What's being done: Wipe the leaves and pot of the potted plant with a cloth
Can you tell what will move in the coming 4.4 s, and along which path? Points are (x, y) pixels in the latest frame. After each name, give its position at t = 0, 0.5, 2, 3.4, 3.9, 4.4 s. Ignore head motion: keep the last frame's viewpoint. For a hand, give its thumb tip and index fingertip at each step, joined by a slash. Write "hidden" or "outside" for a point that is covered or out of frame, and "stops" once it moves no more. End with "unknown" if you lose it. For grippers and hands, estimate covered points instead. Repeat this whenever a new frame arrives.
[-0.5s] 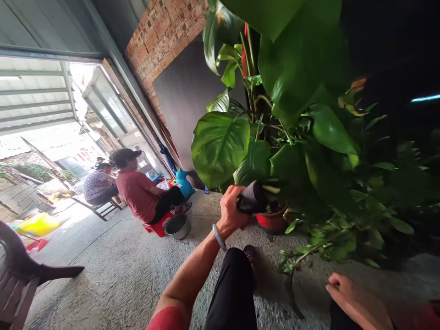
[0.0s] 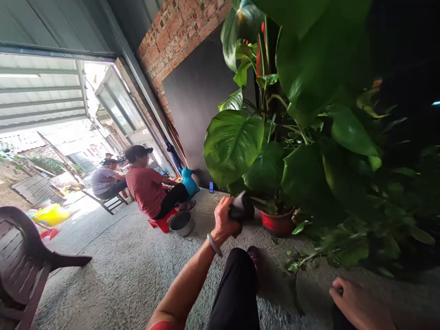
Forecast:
dark gray cleaning cloth: (242, 208) (251, 241) (265, 227) (253, 207) (251, 203) (271, 199)
left hand: (240, 214)/(238, 207) (242, 242)/(245, 235) (254, 224)/(259, 218) (248, 210)/(250, 203) (246, 206)/(247, 199) (262, 205)/(264, 196)
right hand: (334, 288)/(332, 294) (304, 244)/(306, 241) (346, 222)/(354, 221) (325, 258)/(326, 260) unknown

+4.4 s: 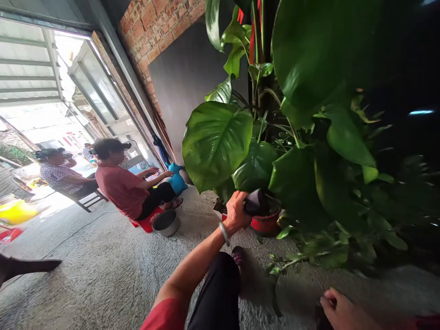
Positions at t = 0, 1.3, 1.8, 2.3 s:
dark gray cleaning cloth: (258, 203) (323, 190) (351, 166) (264, 182)
left hand: (249, 209)/(250, 199) (302, 203)/(306, 194) (312, 192)/(316, 174) (247, 195)/(247, 184)
right hand: (325, 295)/(323, 304) (334, 241)/(328, 236) (321, 233)/(322, 235) (310, 240)/(316, 239)

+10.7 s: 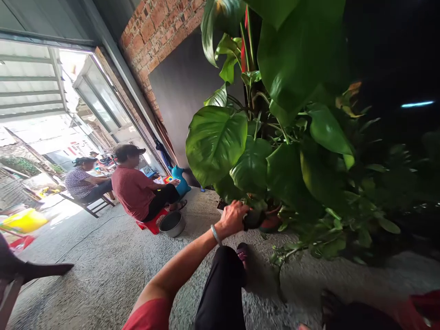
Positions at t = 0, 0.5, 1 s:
dark gray cleaning cloth: (254, 217) (270, 215) (268, 252)
left hand: (242, 219)/(247, 211) (260, 219)/(265, 208) (255, 256)/(259, 247)

